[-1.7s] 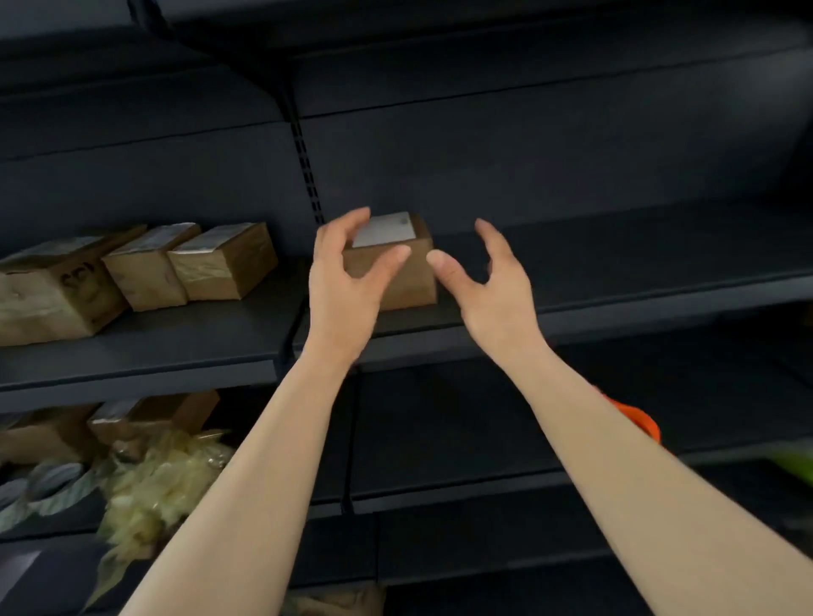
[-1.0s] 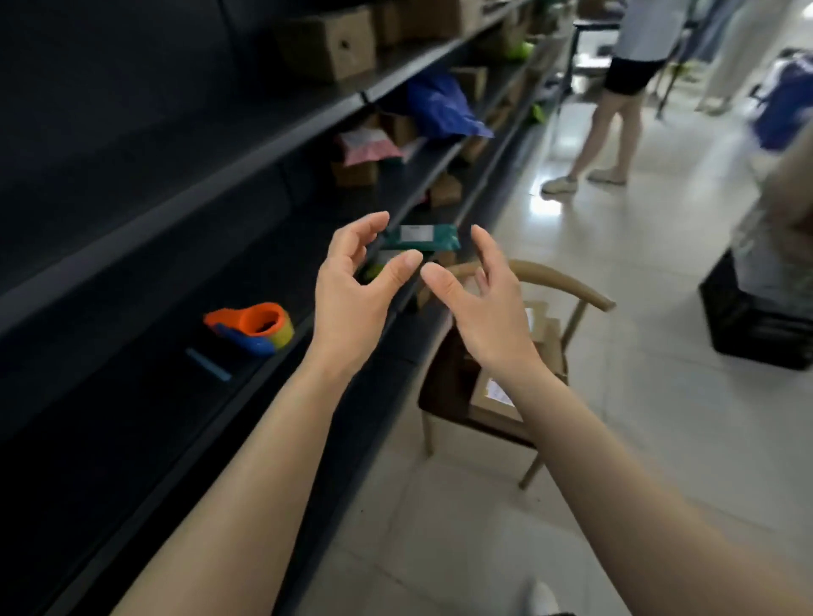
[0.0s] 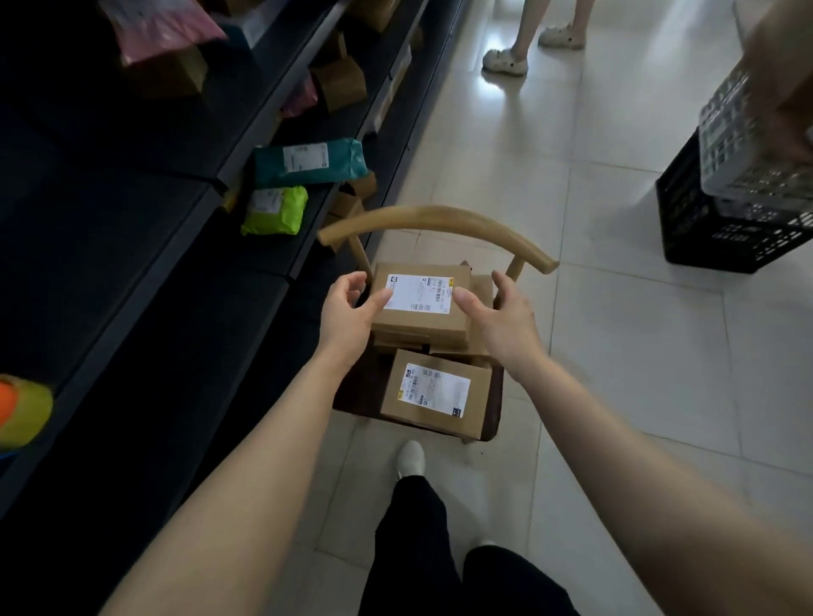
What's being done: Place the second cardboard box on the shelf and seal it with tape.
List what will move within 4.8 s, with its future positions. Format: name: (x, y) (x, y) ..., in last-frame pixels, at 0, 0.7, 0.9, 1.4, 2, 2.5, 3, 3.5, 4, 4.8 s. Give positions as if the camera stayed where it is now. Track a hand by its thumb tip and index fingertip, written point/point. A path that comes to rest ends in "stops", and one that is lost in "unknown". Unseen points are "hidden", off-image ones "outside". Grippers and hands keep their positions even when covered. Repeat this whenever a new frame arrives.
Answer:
brown cardboard box with white and yellow label: (420, 302) (424, 298) (422, 297) (412, 268) (206, 323) outside outside outside outside outside
left hand: (386, 288)/(367, 271) (399, 279)/(387, 285) (400, 278)/(389, 286) (379, 252)/(357, 256) (96, 340)/(49, 333) outside outside outside outside outside
right hand: (455, 284)/(495, 265) (438, 280)/(463, 280) (433, 280)/(452, 282) (428, 251)/(459, 241) (223, 313)/(303, 216) outside outside outside outside outside

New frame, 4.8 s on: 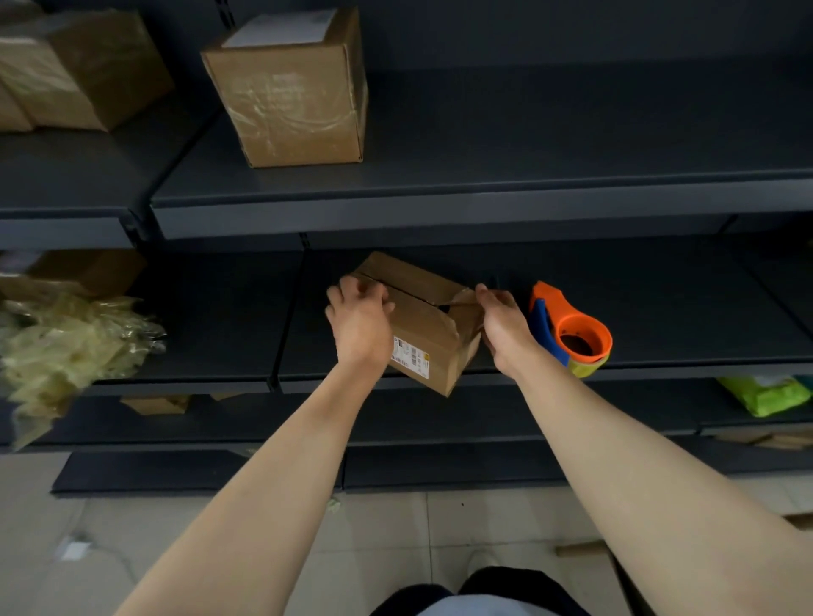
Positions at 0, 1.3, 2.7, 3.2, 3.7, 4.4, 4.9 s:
orange and blue tape dispenser: (572, 331) (572, 331) (572, 331) (572, 331) (565, 323) (513, 298) (497, 336)
left hand: (389, 298)/(380, 296) (421, 317)/(417, 302) (436, 325)/(440, 310) (438, 333)/(441, 309) (441, 324)/(446, 314) (436, 271)/(450, 273) (463, 275)/(468, 285)
right hand: (477, 286)/(477, 292) (452, 314)/(465, 303) (447, 321)/(461, 307) (445, 320)/(462, 306) (538, 334)/(579, 327) (522, 330)/(538, 343) (508, 369)/(503, 362)

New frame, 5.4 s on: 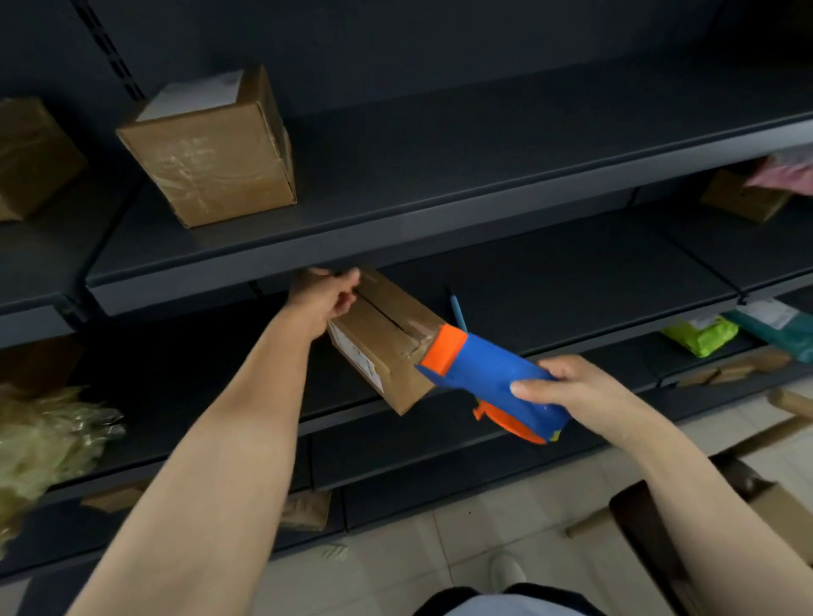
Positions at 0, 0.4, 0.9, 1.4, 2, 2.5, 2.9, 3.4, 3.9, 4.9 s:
brown cardboard box with white and yellow label: (382, 339) (388, 338) (390, 335) (382, 338) (379, 338) (379, 335) (381, 335) (379, 337) (381, 335) (398, 328)
orange and blue tape dispenser: (493, 382) (485, 398) (485, 398) (483, 397) (495, 410) (483, 396) (505, 403) (508, 410) (486, 410) (517, 378)
left hand: (362, 270)/(351, 275) (381, 289)/(370, 293) (384, 299)/(373, 293) (410, 312)/(404, 305) (406, 321)/(397, 299) (433, 342)/(402, 319) (435, 338)/(402, 312) (434, 344)/(401, 315) (433, 339)/(401, 314) (393, 365)/(398, 318)
right hand: (500, 385)/(497, 393) (484, 393)/(520, 416) (482, 394)/(513, 418) (475, 388)/(502, 413) (487, 404)/(507, 432) (461, 382)/(487, 395) (483, 389)/(501, 405) (487, 395)/(507, 416) (470, 385)/(484, 396) (495, 363)/(515, 379)

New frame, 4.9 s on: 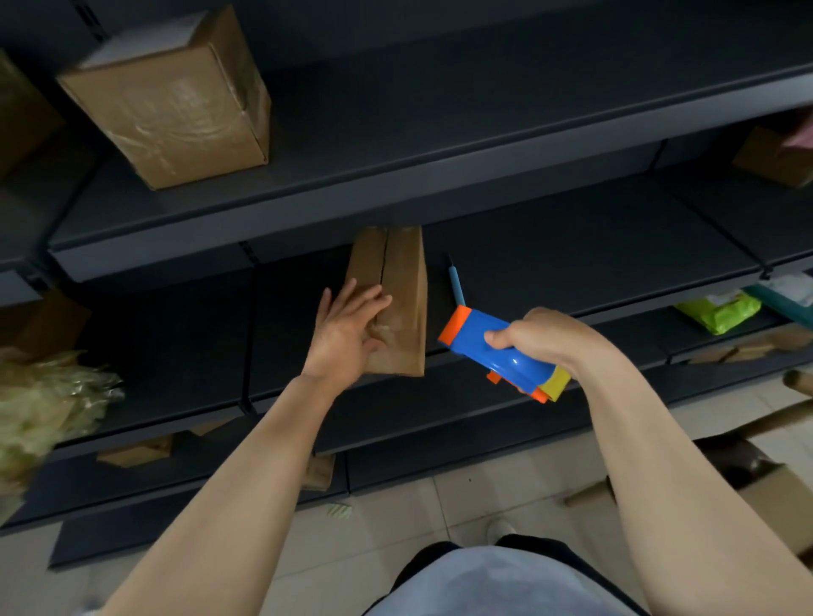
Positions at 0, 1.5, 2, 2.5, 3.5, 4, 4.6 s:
brown cardboard box with white and yellow label: (387, 300) (375, 311) (378, 314) (376, 313) (386, 315) stops
orange and blue tape dispenser: (503, 354) (464, 314) (510, 266) (491, 273) (484, 275) (499, 281) (564, 306)
left hand: (382, 337)/(387, 289) (394, 300)/(407, 305) (332, 261)/(327, 277) (319, 264)/(315, 284) (356, 273)/(314, 270) (383, 273)/(314, 269) (384, 273)/(312, 267)
right hand: (485, 338)/(506, 355) (479, 315)/(475, 328) (504, 246)/(517, 265) (479, 250)/(500, 272) (468, 254)/(491, 273) (497, 263)/(504, 285) (552, 298)/(568, 310)

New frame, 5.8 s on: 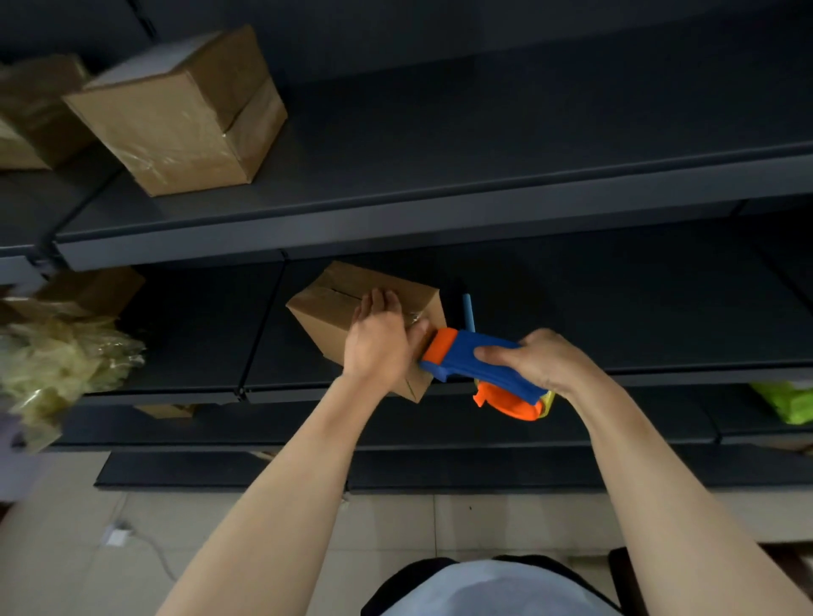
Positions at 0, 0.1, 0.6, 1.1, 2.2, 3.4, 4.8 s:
brown cardboard box with white and yellow label: (366, 325) (364, 323) (370, 328) (358, 329) (351, 315) (350, 357) (350, 347)
orange and blue tape dispenser: (490, 371) (484, 363) (450, 329) (400, 318) (432, 368) (349, 330) (456, 396)
left hand: (424, 315)/(389, 286) (412, 305)/(383, 287) (352, 266)/(358, 292) (335, 250)/(327, 265) (384, 295)/(365, 265) (291, 304)/(300, 330) (365, 315)/(337, 297)
right hand: (471, 348)/(509, 371) (466, 340)/(501, 365) (425, 289)/(470, 312) (383, 282)/(427, 310) (425, 341)/(452, 371) (319, 301)/(356, 308) (437, 364)/(478, 385)

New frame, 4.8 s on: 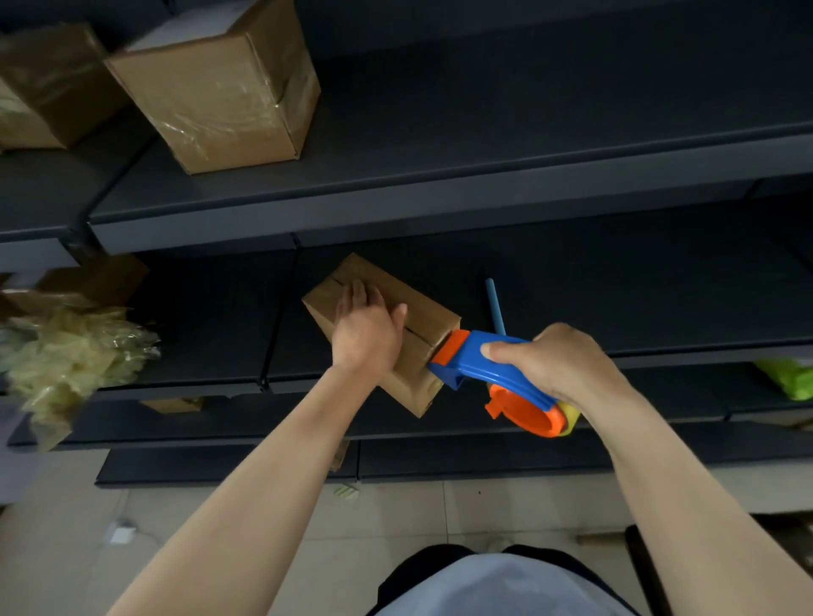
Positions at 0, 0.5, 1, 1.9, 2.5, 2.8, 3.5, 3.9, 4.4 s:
brown cardboard box with white and yellow label: (384, 333) (369, 318) (369, 310) (391, 308) (376, 306) (388, 298) (380, 293) (373, 301) (386, 334)
orange and blue tape dispenser: (503, 378) (495, 372) (500, 404) (509, 338) (433, 304) (523, 348) (472, 342) (472, 345) (432, 323)
left hand: (400, 299)/(368, 282) (429, 312)/(395, 285) (428, 316)/(388, 274) (376, 257)/(373, 269) (358, 246)/(332, 222) (374, 232)/(355, 219) (419, 277)/(381, 242) (410, 278)/(376, 251) (338, 275)/(338, 313)
right hand: (483, 347)/(524, 367) (482, 344)/(519, 373) (484, 376)/(519, 404) (476, 297)/(531, 316) (413, 266)/(465, 286) (502, 308)/(547, 349) (458, 309)/(491, 340) (456, 313)/(491, 344) (407, 293)/(456, 308)

